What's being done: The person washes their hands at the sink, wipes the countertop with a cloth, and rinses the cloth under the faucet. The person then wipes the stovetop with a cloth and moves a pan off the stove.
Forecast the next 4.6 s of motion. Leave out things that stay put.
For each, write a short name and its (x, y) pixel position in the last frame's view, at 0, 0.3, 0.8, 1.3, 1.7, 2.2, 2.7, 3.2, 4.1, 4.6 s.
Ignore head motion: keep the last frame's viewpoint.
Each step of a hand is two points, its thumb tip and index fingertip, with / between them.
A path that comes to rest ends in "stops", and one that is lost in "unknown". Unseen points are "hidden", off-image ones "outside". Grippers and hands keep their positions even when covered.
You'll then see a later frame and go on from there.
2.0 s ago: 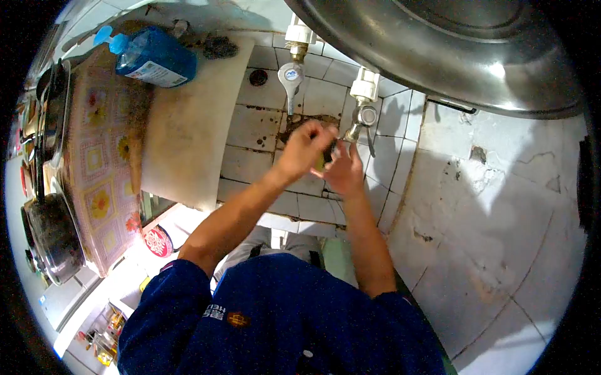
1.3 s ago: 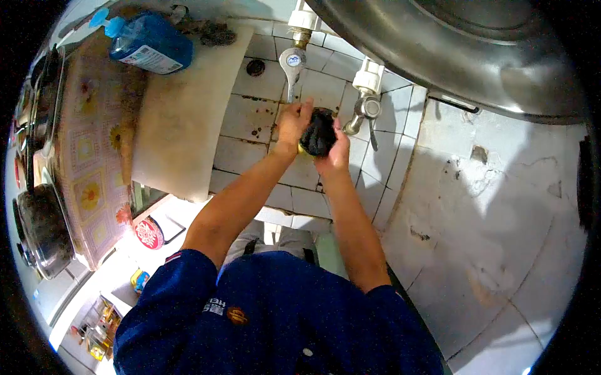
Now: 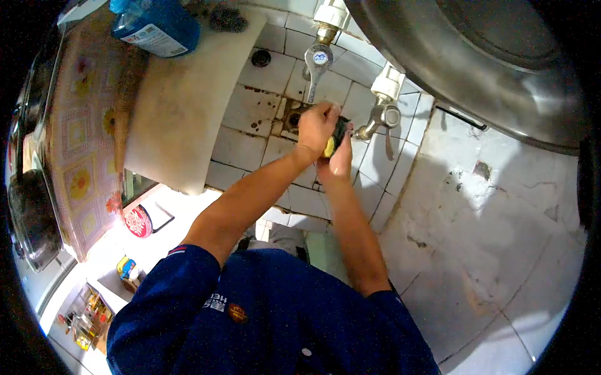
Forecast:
yellow and dark gray cloth: (335, 138) (342, 152) (328, 132) (340, 123) (332, 145) (338, 142) (333, 131) (329, 124) (336, 129) (342, 152)
left hand: (339, 113)/(336, 111) (357, 145)/(350, 126) (311, 110)/(317, 110) (331, 136)/(341, 107) (336, 164)/(348, 150) (331, 147)/(336, 118) (316, 114)/(331, 127) (333, 111)/(325, 110) (320, 127)/(325, 110) (324, 168)/(345, 133)
right hand: (349, 127)/(332, 119) (359, 124)/(339, 116) (379, 126)/(370, 119) (371, 136)/(354, 129) (334, 132)/(323, 127) (360, 131)/(347, 121) (342, 114)/(340, 117) (344, 117)/(339, 117) (365, 119)/(360, 119) (363, 126)/(360, 124)

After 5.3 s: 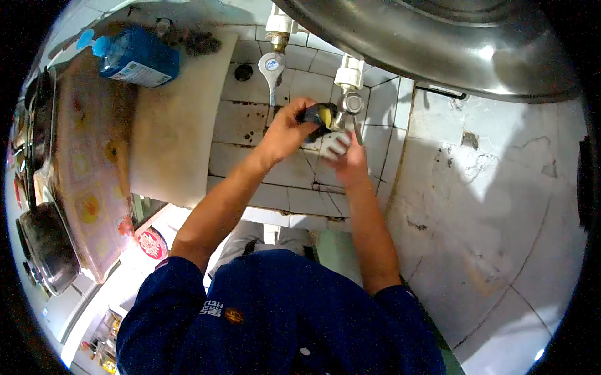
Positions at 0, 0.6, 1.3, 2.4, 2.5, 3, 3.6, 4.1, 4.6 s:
yellow and dark gray cloth: (318, 119) (319, 141) (334, 127) (336, 140) (327, 143) (325, 136) (316, 137) (325, 131) (311, 134)
left hand: (317, 126)/(322, 109) (324, 118)/(318, 122) (347, 165)/(336, 163) (333, 133)/(321, 131) (327, 122)/(315, 121) (336, 140)/(326, 136) (297, 139)/(297, 112) (319, 138)/(319, 115) (304, 114)/(303, 104)
right hand: (356, 126)/(338, 131) (325, 120)/(313, 117) (346, 114)/(326, 109) (334, 123)/(320, 119) (333, 124)/(320, 117) (333, 126)/(316, 123) (349, 118)/(346, 110) (336, 135)/(350, 126) (311, 146)/(305, 138)

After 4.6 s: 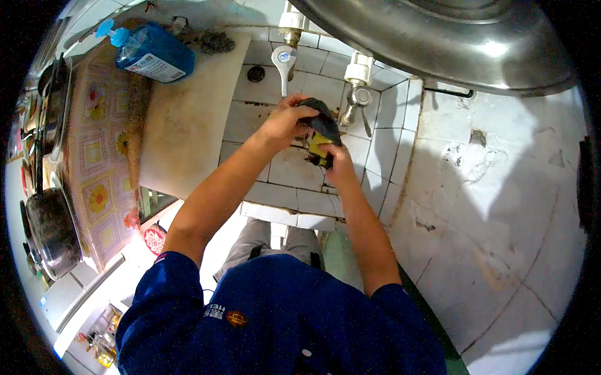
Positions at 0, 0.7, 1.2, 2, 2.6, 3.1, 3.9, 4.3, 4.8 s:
yellow and dark gray cloth: (321, 132) (320, 140) (325, 134) (320, 138) (326, 113) (324, 102) (369, 99) (339, 89) (320, 83)
left hand: (314, 111)/(314, 102) (311, 131)/(307, 124) (309, 125)/(307, 114) (335, 117)/(332, 120) (335, 114)/(330, 110) (319, 81)/(332, 91) (351, 78)/(353, 86) (344, 79)/(348, 83) (347, 192)/(377, 171)
right hand: (321, 144)/(316, 136) (319, 142)/(310, 134) (329, 134)/(315, 127) (311, 145)/(310, 141) (310, 131)/(316, 121) (313, 116)/(323, 97) (305, 131)/(297, 115) (350, 86)/(366, 86) (317, 85)/(314, 85)

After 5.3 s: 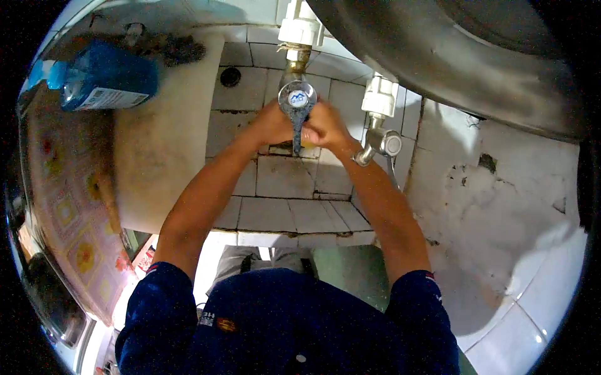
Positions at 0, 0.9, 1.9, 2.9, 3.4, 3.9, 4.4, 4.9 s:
yellow and dark gray cloth: (306, 140) (329, 164) (280, 245) (276, 277) (274, 225) (256, 245) (269, 198) (250, 202)
slim metal faucet lever: (392, 172) (388, 170) (385, 145) stops
left hand: (315, 141)/(320, 100) (334, 144)/(339, 144) (255, 277)/(284, 207) (283, 256)/(290, 199) (258, 229)/(245, 178) (264, 231)/(268, 193) (277, 150)/(280, 146) (236, 160)/(270, 151)
right hand: (299, 113)/(299, 115) (388, 197)/(390, 181) (305, 247)/(319, 214) (262, 341)/(243, 282) (270, 252)/(257, 229) (255, 267)/(235, 238) (249, 207)/(250, 202) (247, 226)/(241, 222)

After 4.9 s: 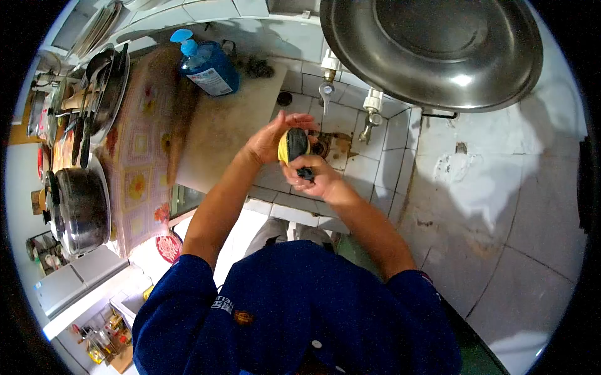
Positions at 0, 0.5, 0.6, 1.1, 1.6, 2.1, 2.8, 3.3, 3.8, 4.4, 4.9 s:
yellow and dark gray cloth: (295, 150) (299, 158) (300, 154) (292, 155) (295, 177) (302, 163) (265, 163) (229, 221) (215, 297) outside (190, 314)
left hand: (295, 118)/(311, 124) (310, 133)/(316, 127) (309, 134)/(313, 127) (298, 127)/(310, 125) (307, 143)/(311, 139) (293, 144)/(294, 140) (253, 183)/(256, 142) (177, 173)/(189, 166) (238, 317)/(231, 309) outside (298, 256)/(292, 269)
right hand: (290, 167)/(284, 169) (286, 167)/(285, 165) (287, 162)/(290, 157) (288, 170)/(288, 176) (283, 176)/(287, 182) (300, 172)/(299, 164) (304, 152)/(306, 144) (293, 258)/(300, 227) (293, 296)/(294, 279) (311, 317)/(283, 299) (173, 346)/(159, 337)

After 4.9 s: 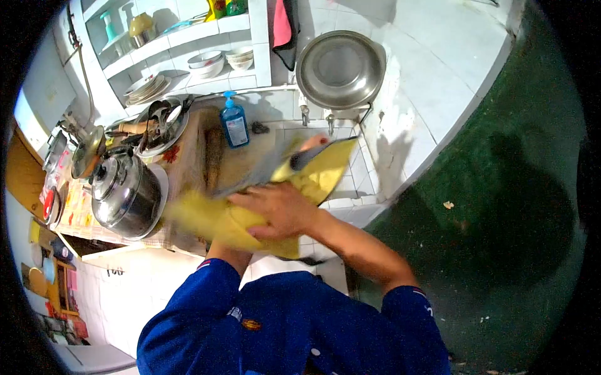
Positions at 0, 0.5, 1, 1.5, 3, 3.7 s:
yellow and dark gray cloth: (268, 202) (287, 187) (339, 263) (314, 224) (392, 163) (349, 122)
left hand: (323, 129)/(323, 137) (288, 178)/(297, 182) (343, 282)/(371, 247) (304, 213)/(310, 197) (336, 136)/(344, 136) (322, 142)/(324, 130)
right hand: (254, 222)/(248, 192) (337, 141)/(330, 139) (311, 131)/(310, 135) (291, 177)/(287, 180) (421, 164)/(400, 127) (352, 107)/(352, 96)

